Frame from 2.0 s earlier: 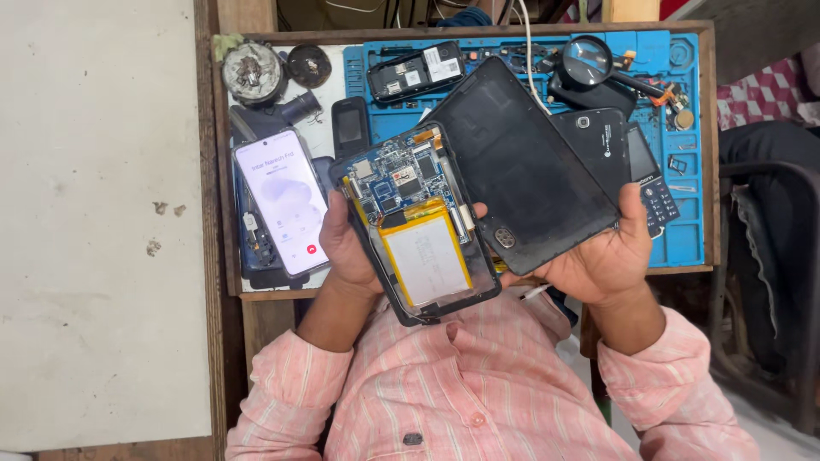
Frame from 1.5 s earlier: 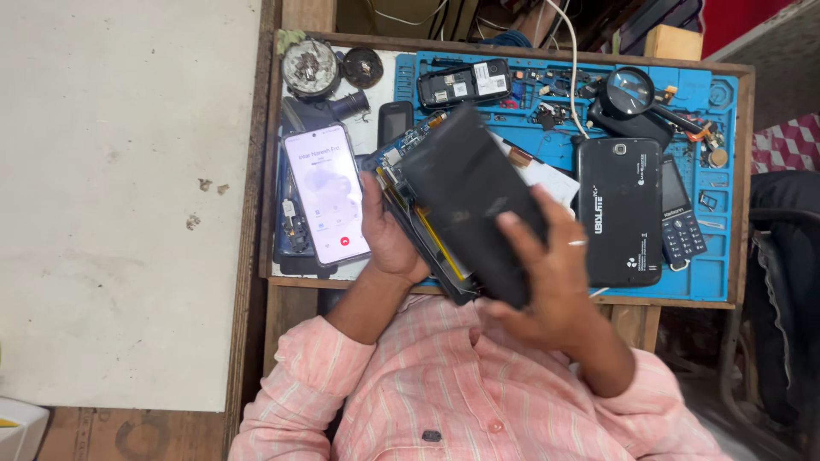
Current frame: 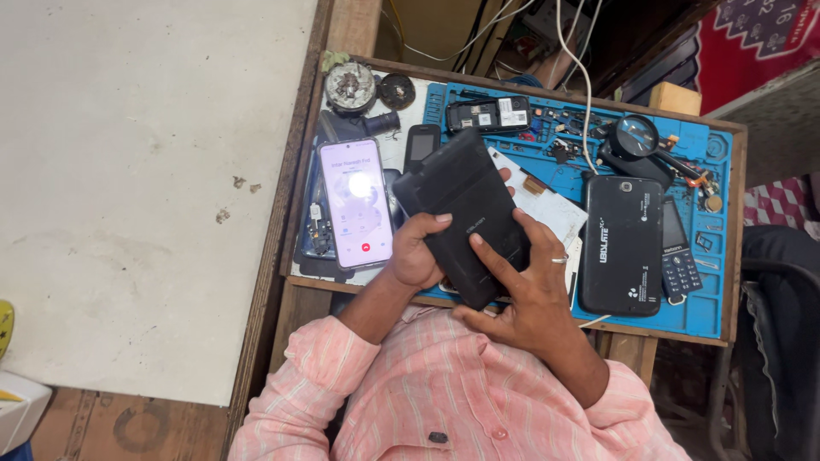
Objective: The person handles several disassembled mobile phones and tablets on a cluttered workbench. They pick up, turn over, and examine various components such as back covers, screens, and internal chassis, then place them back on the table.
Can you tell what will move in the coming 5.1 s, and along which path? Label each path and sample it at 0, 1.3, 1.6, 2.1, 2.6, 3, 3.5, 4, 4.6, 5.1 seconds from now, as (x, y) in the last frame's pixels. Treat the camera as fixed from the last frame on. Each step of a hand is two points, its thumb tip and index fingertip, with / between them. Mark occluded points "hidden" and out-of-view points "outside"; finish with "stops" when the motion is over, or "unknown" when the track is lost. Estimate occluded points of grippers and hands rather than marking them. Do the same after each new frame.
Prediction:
black tablet body with screen: (461, 220) (480, 218) (477, 212) (462, 206) (528, 205) (556, 222) (624, 266) (634, 256) (596, 198) (597, 202)
left hand: (443, 220)/(482, 158) (425, 197)/(476, 153) (424, 205)/(468, 159) (419, 209)/(445, 183) (473, 205)/(458, 137) (504, 231)/(511, 201) (530, 268)/(551, 247) (538, 267)/(550, 233) (501, 207)/(500, 192) (533, 221)/(531, 187)
right hand: (454, 312)/(473, 240) (513, 292)/(540, 253) (498, 292)/(509, 285) (485, 287)/(506, 278) (559, 246)/(565, 230) (562, 236)/(562, 222) (608, 285)/(616, 257) (724, 258)/(708, 241) (650, 247)/(635, 205) (628, 217)/(609, 192)

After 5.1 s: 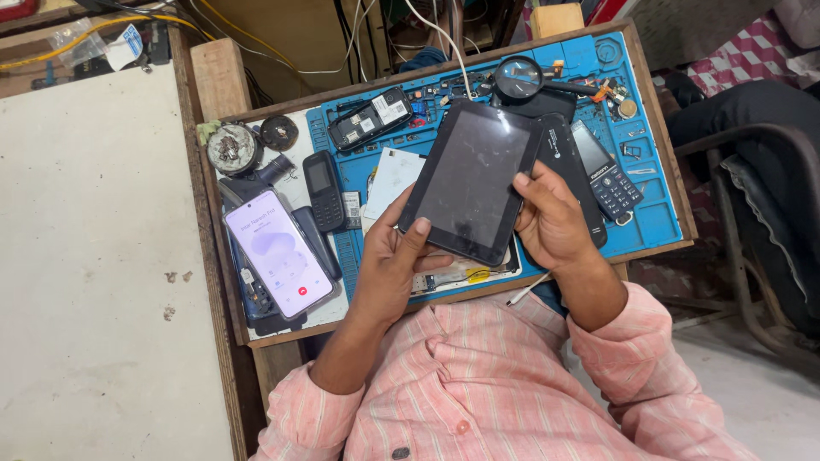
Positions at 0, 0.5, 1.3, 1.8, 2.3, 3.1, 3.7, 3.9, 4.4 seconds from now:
black tablet body with screen: (470, 181) (638, 126) (626, 171) (617, 174) (633, 177) stops
silver-backed LCD panel: (395, 190) (395, 190) (395, 190) (438, 185) (396, 171) (313, 177) (318, 187) (319, 182) (296, 190)
white tablet back cover: (448, 250) (448, 250) (448, 250) (448, 250) (448, 250) (438, 216) (416, 243) (418, 243) (418, 259)
left hand: (425, 220)/(423, 184) (445, 258)/(429, 198) (427, 231)/(421, 184) (422, 234)/(420, 143) (364, 247)/(352, 154) (228, 199)/(353, 173) (273, 230)/(349, 173) (274, 233)/(353, 173) (263, 225)/(343, 178)
right hand: (521, 175)/(500, 158) (672, 151)/(671, 152) (653, 161)/(664, 136) (626, 173)/(655, 152) (505, 265)/(508, 220) (477, 238)/(490, 209) (488, 270)/(497, 218) (452, 286)/(437, 213) (441, 176)/(429, 171)

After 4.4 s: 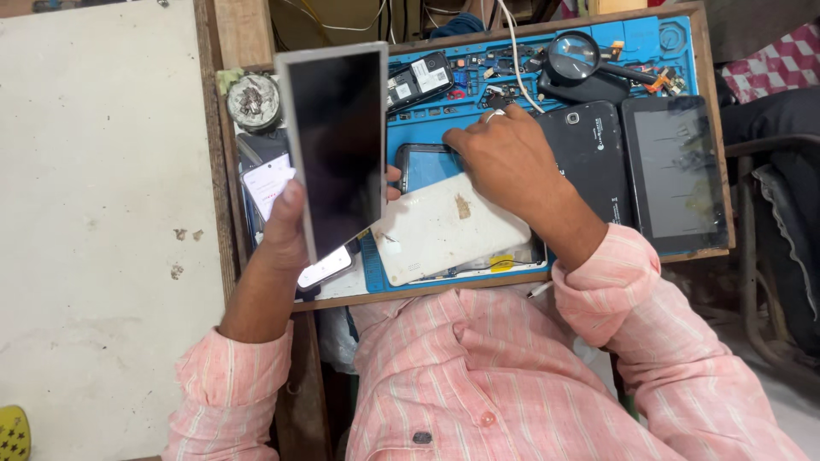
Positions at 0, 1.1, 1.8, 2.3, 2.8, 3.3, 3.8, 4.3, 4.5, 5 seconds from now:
silver-backed LCD panel: (336, 147) (331, 148) (313, 144) (276, 143) (354, 155) (476, 156) (471, 149) (467, 166) (460, 174) (460, 183)
black-framed touch glass: (455, 173) (464, 98) (452, 172) (465, 195) (522, 134) (486, 146) (480, 151) (473, 156) (468, 161) (471, 163)
left hand: (286, 184)/(369, 143) (292, 181)/(370, 147) (273, 179)/(355, 132) (243, 193)/(337, 132) (341, 230)/(364, 150) (475, 218)/(420, 118) (477, 211)/(415, 112) (467, 199)/(411, 117) (439, 180)/(407, 133) (398, 152)/(395, 147)
right hand: (468, 151)/(456, 145) (519, 73)/(512, 58) (507, 168)/(503, 164) (512, 192)/(509, 197) (542, 157)/(557, 127) (506, 175)/(509, 137) (495, 182)/(499, 144) (495, 180)/(493, 150) (493, 183)/(489, 149) (492, 191)/(490, 156)

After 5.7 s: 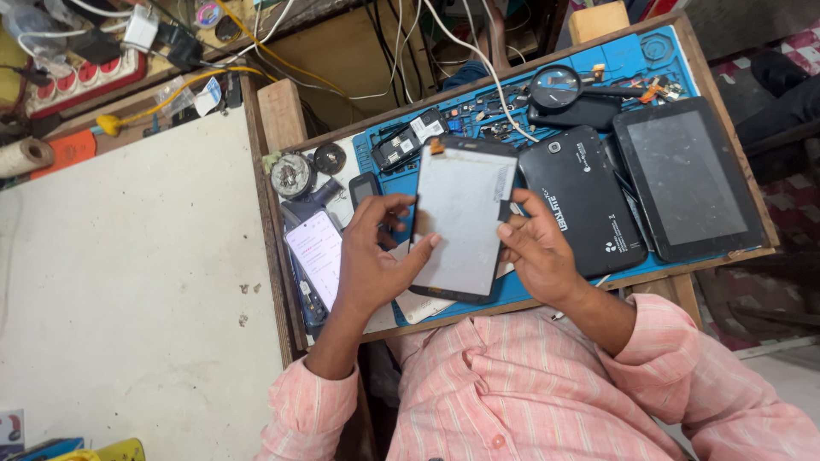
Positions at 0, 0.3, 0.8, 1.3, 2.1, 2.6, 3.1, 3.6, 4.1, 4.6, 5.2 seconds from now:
silver-backed LCD panel: (461, 222) (484, 212) (513, 242) (520, 237) (521, 231) (519, 239) (509, 253) (510, 246) (509, 247) (486, 236) (504, 248)
black-framed touch glass: (464, 219) (483, 209) (511, 237) (516, 234) (517, 227) (507, 229) (500, 224) (500, 218) (498, 216) (482, 224) (475, 229)
left hand: (430, 237)/(407, 201) (449, 245)/(453, 237) (484, 279)/(488, 259) (502, 282)/(494, 255) (492, 263)/(497, 237) (485, 253)/(490, 222) (463, 222)/(468, 184) (485, 188)/(474, 169) (473, 179)/(473, 153) (464, 182)/(463, 161) (451, 189)/(451, 171)
right hand: (503, 225)/(496, 194) (515, 229)/(517, 187) (545, 213)/(562, 170) (529, 228)/(548, 171) (517, 235)/(542, 175) (506, 242)/(530, 176) (510, 238)/(532, 160) (511, 234)/(538, 162) (506, 236)/(533, 165) (474, 212)/(503, 172) (534, 193)/(528, 182)

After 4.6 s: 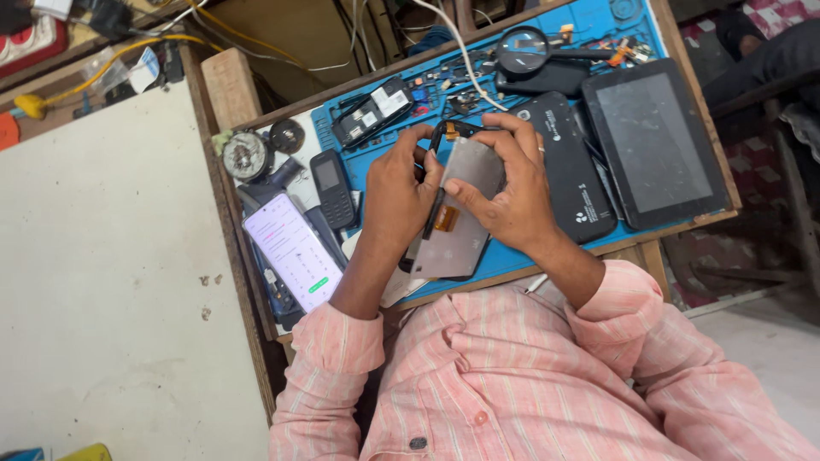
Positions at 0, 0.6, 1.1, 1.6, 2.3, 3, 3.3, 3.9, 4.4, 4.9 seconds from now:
silver-backed LCD panel: (459, 211) (478, 223) (461, 213) (468, 209) (455, 218) (455, 216) (458, 218) (461, 224) (456, 224) (457, 216)
black-framed touch glass: (455, 199) (448, 204) (456, 211) (459, 210) (453, 219) (452, 218) (456, 218) (461, 224) (457, 223) (455, 215)
left hand: (434, 154)/(432, 131) (421, 163)/(420, 142) (429, 166)/(432, 145) (429, 166)/(434, 146) (431, 173)/(440, 153) (431, 173)/(440, 153) (432, 175)/(443, 157) (436, 177)/(442, 163) (433, 179)/(440, 163) (432, 171)/(439, 153)
right hand: (445, 186)/(475, 142) (508, 164)/(501, 152) (481, 159)/(480, 145) (487, 152)/(485, 134) (472, 160)/(472, 145) (476, 158)/(474, 145) (471, 164)/(467, 149) (458, 228)/(461, 158) (458, 212)/(461, 157) (498, 153)/(487, 141)

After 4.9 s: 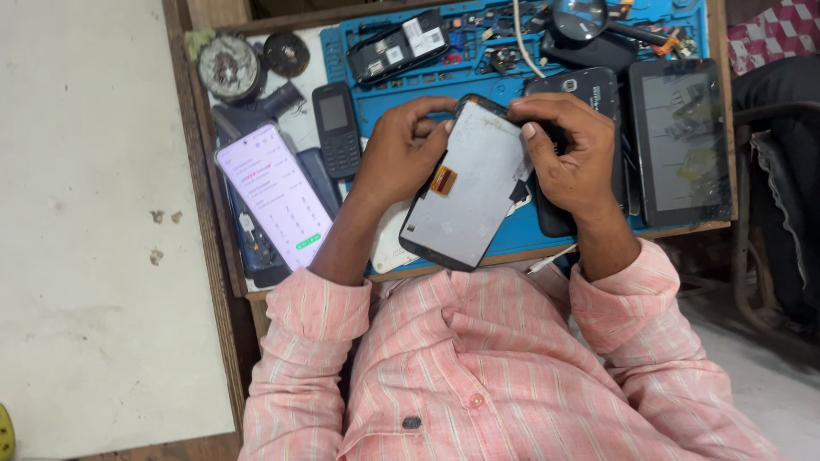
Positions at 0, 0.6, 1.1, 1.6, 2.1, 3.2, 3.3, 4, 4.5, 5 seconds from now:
silver-backed LCD panel: (466, 183) (485, 172) (494, 177) (511, 170) (528, 157) (496, 146) (496, 148) (490, 154) (489, 154) (484, 152)
black-framed touch glass: (465, 182) (486, 167) (486, 165) (479, 147) (465, 129) (488, 145) (488, 147) (486, 152) (486, 152) (479, 151)
left hand: (448, 128)/(457, 109) (438, 122)/(438, 87) (432, 128)/(429, 94) (426, 124)/(416, 94) (410, 115)/(402, 92) (436, 124)/(426, 96) (436, 125)/(426, 97) (435, 128)/(426, 102) (452, 138)/(424, 99) (453, 138)/(421, 93)
right hand: (528, 123)/(522, 107) (535, 135)/(536, 104) (538, 127)/(535, 112) (521, 132)/(537, 83) (552, 131)/(552, 131) (526, 123)/(536, 93) (525, 123)/(537, 87) (488, 148)/(528, 101) (487, 148)/(526, 104) (540, 122)/(534, 103)

